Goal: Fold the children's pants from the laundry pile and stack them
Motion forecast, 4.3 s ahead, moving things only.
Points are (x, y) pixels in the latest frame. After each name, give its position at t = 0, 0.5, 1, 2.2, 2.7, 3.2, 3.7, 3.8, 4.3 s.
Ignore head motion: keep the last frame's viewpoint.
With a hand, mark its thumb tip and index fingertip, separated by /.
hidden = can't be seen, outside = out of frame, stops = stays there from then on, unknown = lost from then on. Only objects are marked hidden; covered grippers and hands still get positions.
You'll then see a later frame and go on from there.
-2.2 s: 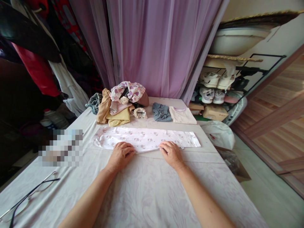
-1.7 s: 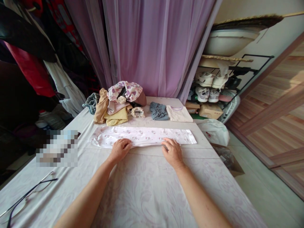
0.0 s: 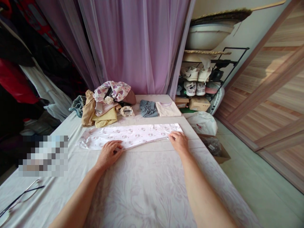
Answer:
white patterned children's pants: (131, 136) (129, 136) (130, 136) (128, 135) (121, 137) (118, 137) (117, 136) (118, 136) (120, 136)
left hand: (123, 150)/(121, 150) (122, 149)/(121, 150) (123, 149)/(121, 150) (124, 151)/(126, 144) (116, 145)/(120, 143) (115, 145)/(120, 143) (115, 145)/(119, 142) (116, 146)/(120, 142) (125, 143)/(125, 140)
right hand: (171, 136)/(168, 136) (168, 134)/(166, 133) (169, 136)/(165, 137) (172, 128)/(173, 126) (138, 135)/(138, 134) (128, 138)/(127, 137) (124, 140)/(124, 139) (131, 135)/(130, 135) (149, 131)/(153, 129)

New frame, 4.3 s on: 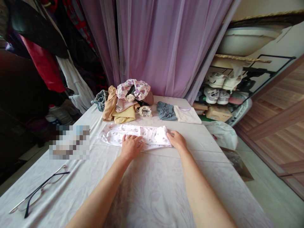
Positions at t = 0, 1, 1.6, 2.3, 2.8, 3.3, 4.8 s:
white patterned children's pants: (138, 135) (140, 137) (137, 137) (138, 137) (148, 132) (152, 136) (154, 137)
left hand: (143, 143)/(143, 140) (140, 135)/(137, 127) (131, 147)/(136, 140) (107, 141)/(110, 138) (117, 120)/(118, 120) (124, 127)/(120, 123) (140, 136)/(140, 128)
right hand: (167, 134)/(170, 133) (167, 134)/(166, 129) (167, 149)/(161, 139) (171, 138)/(167, 135) (186, 126)/(183, 127) (180, 137)/(182, 130) (182, 143)/(181, 137)

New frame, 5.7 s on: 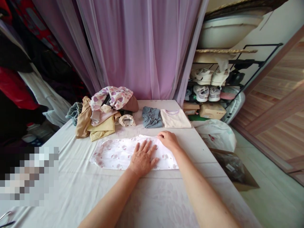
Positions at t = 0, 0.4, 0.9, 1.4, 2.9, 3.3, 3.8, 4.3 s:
left hand: (158, 159)/(156, 146) (152, 153)/(150, 143) (149, 152)/(145, 141) (142, 149)/(142, 142) (161, 161)/(159, 149) (152, 153)/(150, 142) stops
right hand: (158, 137)/(157, 139) (154, 136)/(152, 138) (150, 134)/(150, 136) (141, 134)/(142, 136) (169, 138)/(169, 140) (159, 141)/(158, 136) (164, 142)/(161, 138) (175, 171)/(171, 168)

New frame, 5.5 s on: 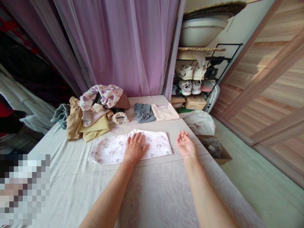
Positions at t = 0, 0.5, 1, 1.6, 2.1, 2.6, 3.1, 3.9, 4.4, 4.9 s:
left hand: (147, 144)/(144, 136) (147, 144)/(144, 136) (147, 144)/(144, 136) (147, 144)/(144, 136) (145, 144)/(144, 136) (144, 144)/(143, 136) (145, 144)/(144, 136) (120, 151)/(121, 141) (90, 162)/(91, 157) (94, 161)/(94, 151)
right hand: (182, 134)/(185, 134) (197, 133)/(182, 134) (171, 136)/(170, 136) (166, 139)/(162, 139) (153, 144)/(151, 146) (153, 144)/(150, 146) (153, 143)/(150, 146) (154, 144)/(151, 145) stops

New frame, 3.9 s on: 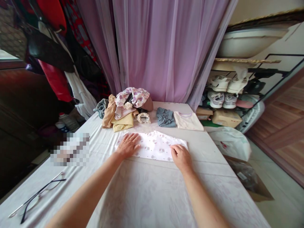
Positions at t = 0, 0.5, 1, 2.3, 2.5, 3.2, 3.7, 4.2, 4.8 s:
left hand: (140, 145)/(142, 138) (116, 147)/(117, 144) (119, 148)/(119, 139) (121, 144)/(120, 136) (121, 146)/(121, 138) (139, 158)/(143, 152) (140, 159)/(143, 149) (139, 156)/(140, 155) (138, 154)/(141, 151)
right hand: (173, 148)/(169, 148) (173, 149)/(170, 148) (174, 149)/(171, 148) (173, 149)/(171, 149) (174, 149)/(171, 149) (152, 134)/(150, 134) (152, 132)/(151, 134) (158, 135)/(156, 134) (155, 132)/(154, 134)

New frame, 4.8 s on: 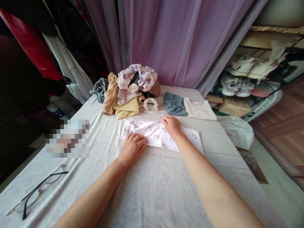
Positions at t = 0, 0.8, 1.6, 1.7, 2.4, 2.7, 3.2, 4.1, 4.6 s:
left hand: (146, 144)/(149, 141) (139, 140)/(141, 138) (136, 139)/(139, 138) (134, 138)/(138, 137) (141, 147)/(148, 143) (140, 147)/(145, 143) (143, 147)/(146, 137) (170, 129)/(167, 121) (158, 136)/(156, 127)
right hand: (163, 120)/(161, 122) (158, 124)/(156, 123) (156, 130)/(154, 123) (154, 137)/(151, 128) (151, 148)/(149, 137) (151, 151)/(148, 141) (169, 134)/(168, 125) (178, 136)/(177, 129) (191, 135)/(188, 129)

